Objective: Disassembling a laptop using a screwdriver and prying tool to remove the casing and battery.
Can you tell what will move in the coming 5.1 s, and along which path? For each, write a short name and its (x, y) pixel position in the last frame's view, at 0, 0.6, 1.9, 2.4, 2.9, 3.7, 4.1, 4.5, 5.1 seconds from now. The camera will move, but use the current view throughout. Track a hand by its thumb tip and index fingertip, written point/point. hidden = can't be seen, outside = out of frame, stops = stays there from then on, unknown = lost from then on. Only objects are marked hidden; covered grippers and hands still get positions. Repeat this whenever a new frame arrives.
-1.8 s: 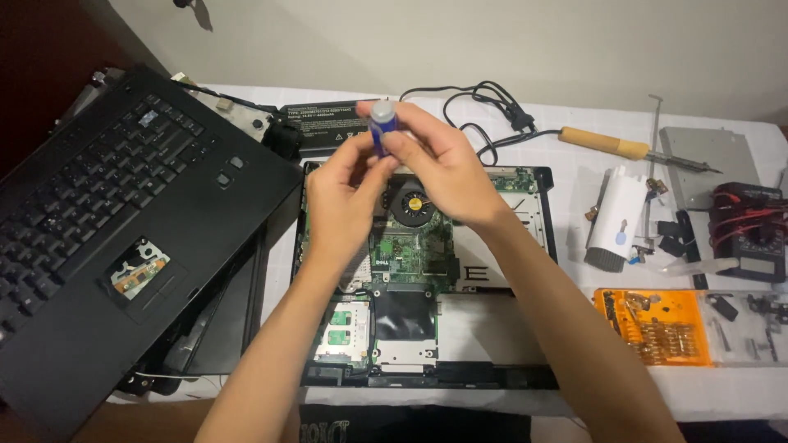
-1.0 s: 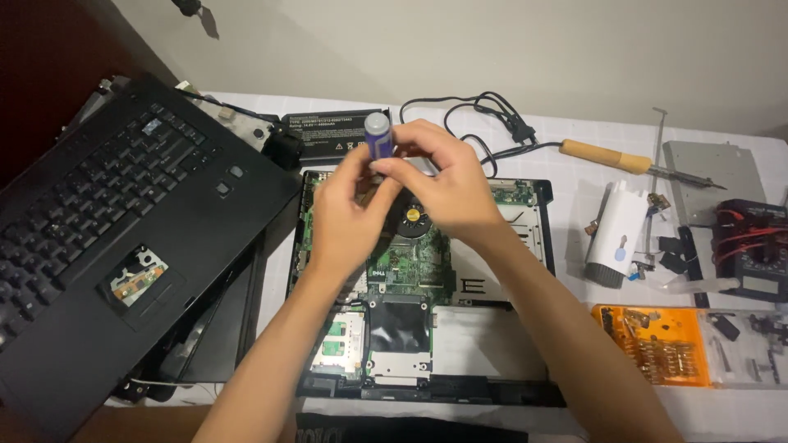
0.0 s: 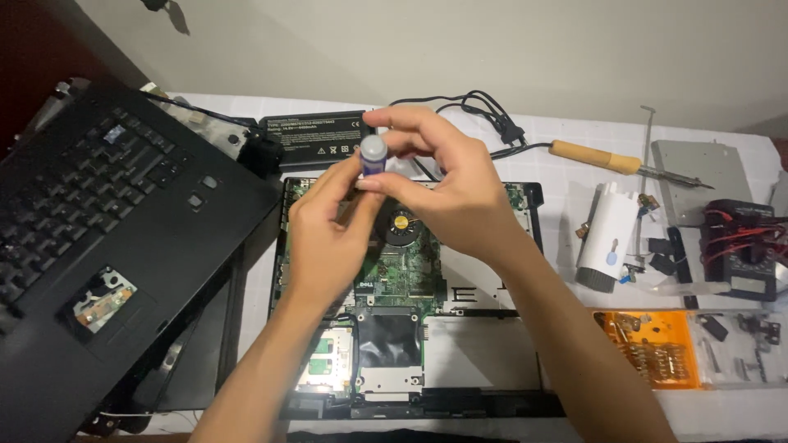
blue screwdriver with grey cap: (373, 167) (376, 160) (372, 156) (372, 162) (367, 159) (371, 154) (372, 151) (364, 148) (366, 149)
left hand: (380, 187)/(374, 150) (380, 190)/(373, 159) (375, 196)/(374, 189) (369, 197)/(372, 195) (363, 199)/(364, 198) (375, 194)/(373, 183) (365, 196)/(369, 190) (370, 193)/(369, 194) (370, 195)/(373, 187)
right hand: (366, 178)/(367, 121) (383, 168)/(367, 119) (366, 174)/(370, 164) (351, 179)/(379, 174) (345, 187)/(371, 160) (361, 173)/(367, 176) (358, 171)/(358, 144) (373, 167)/(359, 114) (367, 168)/(360, 105)

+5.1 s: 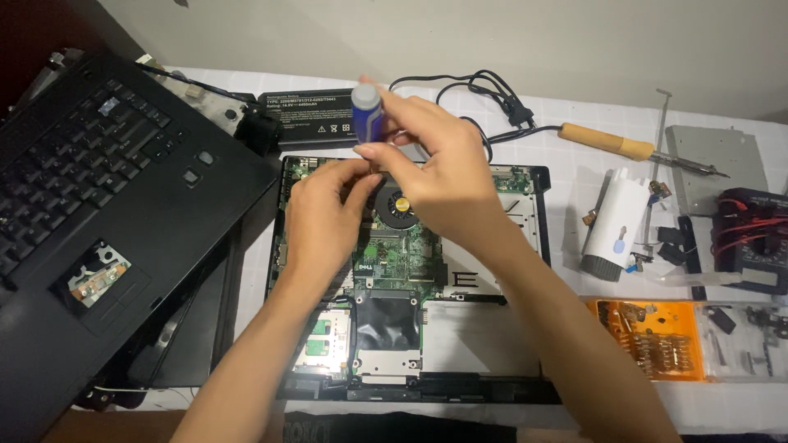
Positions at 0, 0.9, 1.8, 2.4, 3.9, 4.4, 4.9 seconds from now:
blue screwdriver with grey cap: (368, 128) (367, 143) (371, 128) (387, 128) (377, 126) (367, 134) (366, 151)
left hand: (371, 178)/(375, 170) (364, 184)/(363, 184) (370, 180)/(371, 180) (371, 182)/(371, 180) (375, 184)/(377, 180) (366, 195)/(370, 195) (335, 149)/(386, 110)
right hand: (368, 148)/(362, 80) (348, 158)/(354, 144) (361, 147)/(368, 114) (357, 144)/(368, 124) (377, 144)/(352, 93) (348, 160)/(361, 146) (368, 175)/(374, 156)

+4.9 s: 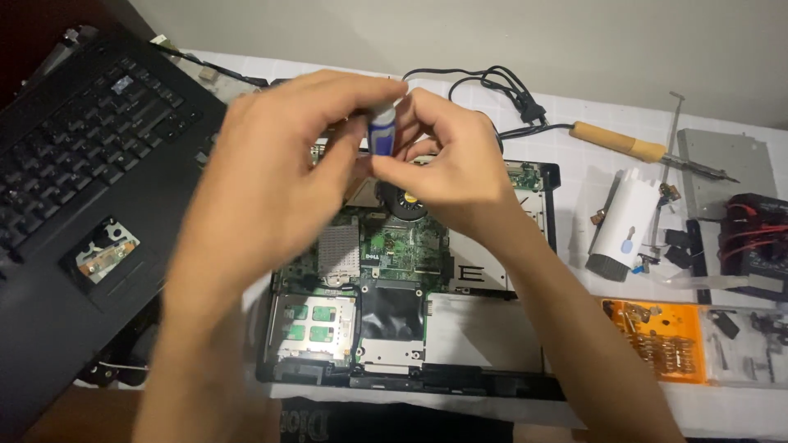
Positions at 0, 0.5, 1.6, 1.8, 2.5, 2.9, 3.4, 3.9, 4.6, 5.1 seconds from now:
blue screwdriver with grey cap: (383, 138) (384, 135) (400, 123) (387, 120) (391, 125) (375, 127) (363, 129) (275, 101) (278, 97) (271, 91)
left hand: (354, 133)/(407, 95) (387, 113)/(405, 95) (387, 129)/(395, 70) (385, 133)/(392, 85) (385, 143)/(387, 77) (395, 141)/(372, 99) (398, 140)/(365, 115) (291, 97)/(280, 67) (297, 94)/(286, 67) (294, 90)/(280, 67)
right hand: (381, 164)/(388, 144) (378, 154)/(379, 146) (386, 160)/(374, 104) (379, 160)/(366, 114) (385, 162)/(395, 149) (391, 164)/(366, 151) (376, 161)/(371, 164) (395, 157)/(376, 142) (455, 165)/(434, 174) (448, 171)/(431, 180)

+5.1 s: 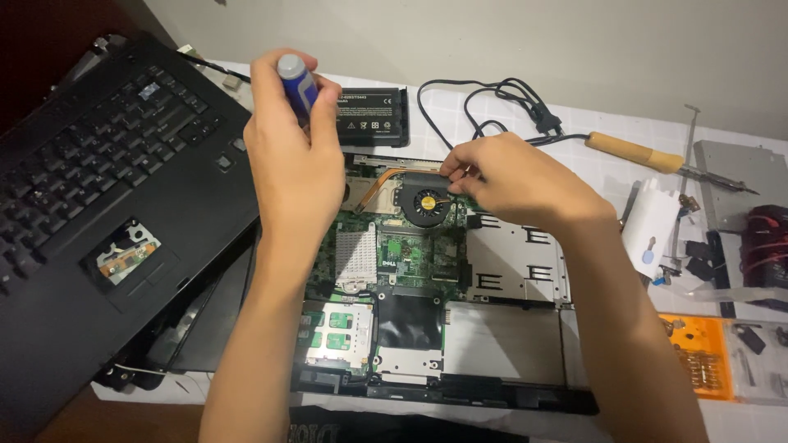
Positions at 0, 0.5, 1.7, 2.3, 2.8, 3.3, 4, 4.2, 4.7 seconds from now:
blue screwdriver with grey cap: (300, 94) (321, 105) (313, 113) (316, 113) (335, 114) (400, 123) (317, 119) stops
left hand: (322, 93)/(310, 70) (346, 118)/(339, 88) (341, 123)/(317, 99) (345, 135)/(333, 94) (353, 140)/(344, 94) (412, 156)/(423, 121) (334, 149)/(338, 145) (323, 148)/(333, 143) (322, 146)/(330, 137)
right hand: (466, 177)/(449, 186) (301, 104)/(317, 58) (288, 91)/(275, 51) (309, 84)/(288, 41) (302, 97)/(312, 35) (409, 150)/(400, 98) (391, 195)/(367, 159) (394, 198)/(369, 171) (392, 198)/(374, 172)

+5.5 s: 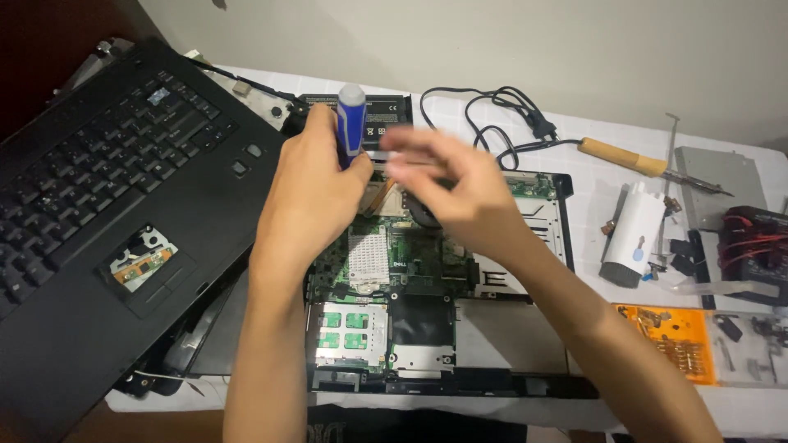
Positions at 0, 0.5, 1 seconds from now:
blue screwdriver with grey cap: (351, 130) (344, 146) (348, 144)
left hand: (359, 158)/(346, 146) (364, 166)/(354, 117) (363, 155)/(334, 140)
right hand: (390, 172)/(382, 135) (318, 125)/(332, 89) (331, 137)/(325, 96)

